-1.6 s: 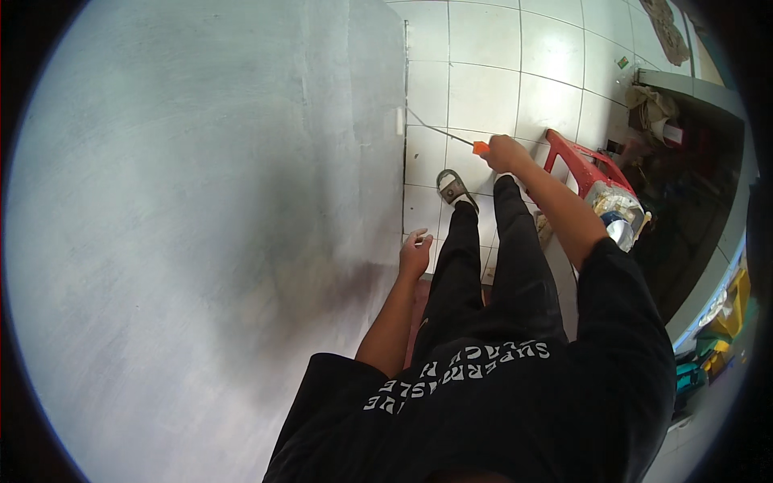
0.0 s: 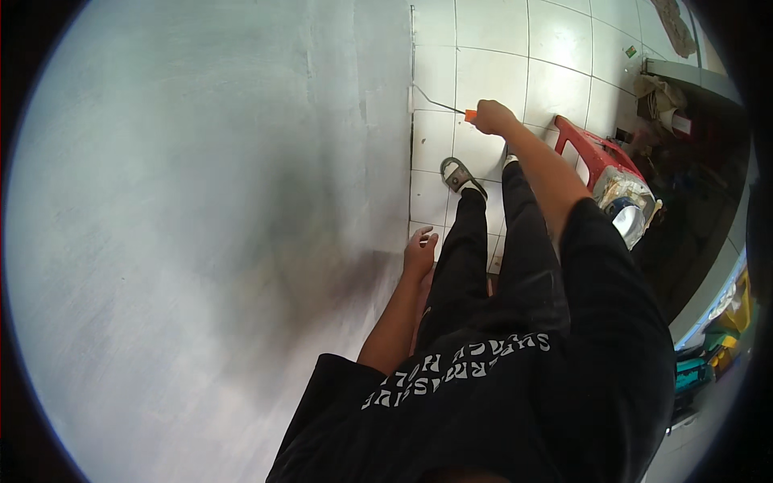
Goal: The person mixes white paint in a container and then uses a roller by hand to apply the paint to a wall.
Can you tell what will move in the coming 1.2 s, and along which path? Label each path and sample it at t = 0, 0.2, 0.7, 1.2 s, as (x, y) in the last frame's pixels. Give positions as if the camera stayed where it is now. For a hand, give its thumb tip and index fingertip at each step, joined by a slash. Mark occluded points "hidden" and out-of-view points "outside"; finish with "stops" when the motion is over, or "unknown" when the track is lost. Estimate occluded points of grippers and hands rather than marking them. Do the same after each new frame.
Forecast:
right hand: (479, 121)/(486, 118) (487, 131)/(497, 128) (491, 121)/(501, 119) (525, 124)/(534, 121)

